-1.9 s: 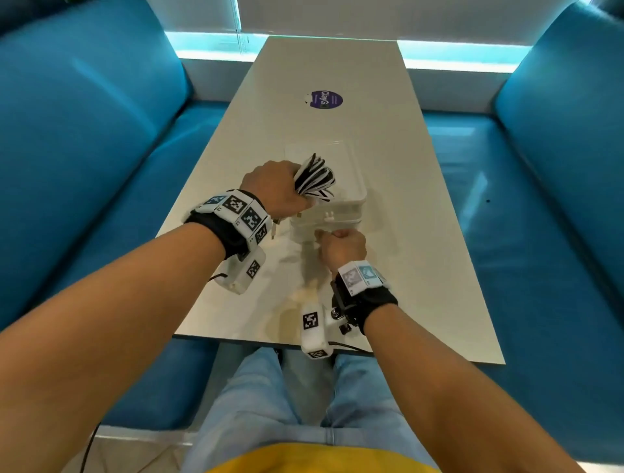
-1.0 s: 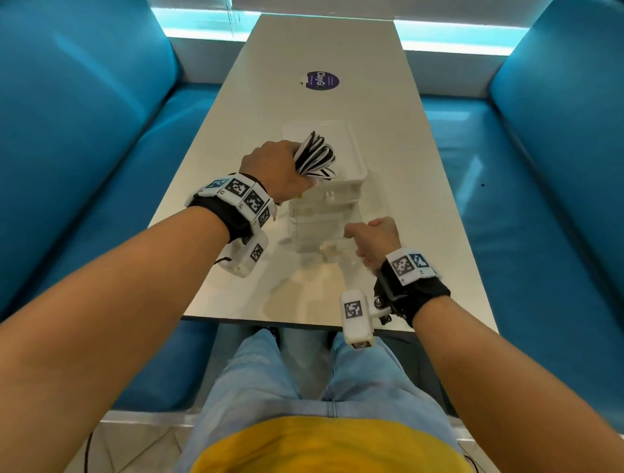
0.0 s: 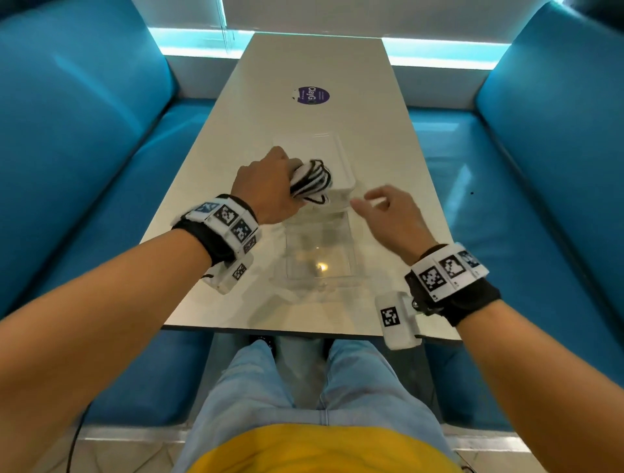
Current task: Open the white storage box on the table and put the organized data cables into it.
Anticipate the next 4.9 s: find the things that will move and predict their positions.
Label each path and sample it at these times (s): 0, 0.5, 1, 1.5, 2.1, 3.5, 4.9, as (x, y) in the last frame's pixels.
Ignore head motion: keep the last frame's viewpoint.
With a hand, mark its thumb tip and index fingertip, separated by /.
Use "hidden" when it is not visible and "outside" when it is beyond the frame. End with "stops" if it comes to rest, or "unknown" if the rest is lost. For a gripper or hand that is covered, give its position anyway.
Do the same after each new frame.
black and white cable bundle: (310, 181) (340, 232) (334, 223) (328, 238) (315, 229) (322, 243) (321, 244)
left hand: (310, 196)/(300, 180) (335, 226)/(328, 217) (317, 258)/(335, 176) (299, 207)/(315, 182) (311, 211)/(315, 186) (322, 227)/(309, 186) (309, 223)/(314, 179)
right hand: (351, 197)/(362, 196) (319, 253)/(318, 233) (335, 243)/(344, 174) (348, 252)/(349, 239) (306, 242)/(342, 209) (313, 260)/(327, 219) (311, 280)/(307, 232)

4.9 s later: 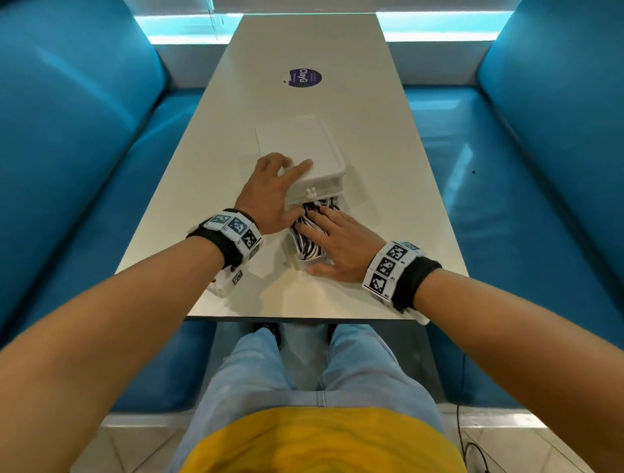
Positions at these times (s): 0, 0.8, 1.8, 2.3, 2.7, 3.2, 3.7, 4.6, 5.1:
black and white cable bundle: (312, 230) (310, 224) (312, 221) (305, 219) (301, 219) (300, 213) (300, 210) (296, 204) (296, 204)
clear plastic drawer: (314, 242) (309, 236) (310, 233) (305, 230) (301, 229) (300, 222) (304, 218) (303, 211) (301, 211)
left hand: (299, 209)/(302, 164) (294, 203)/(305, 163) (297, 234)/(304, 164) (293, 202)/(302, 163) (294, 211)/(303, 164) (287, 192)/(303, 164) (290, 192)/(304, 159) (287, 213)/(275, 176) (287, 204)/(272, 170)
right hand: (302, 267)/(298, 218) (327, 257)/(304, 233) (325, 258)/(313, 245) (314, 236)/(309, 234) (302, 243)/(291, 223) (316, 233)/(297, 215) (321, 230)/(310, 206) (311, 199)/(338, 186) (307, 200)/(335, 186)

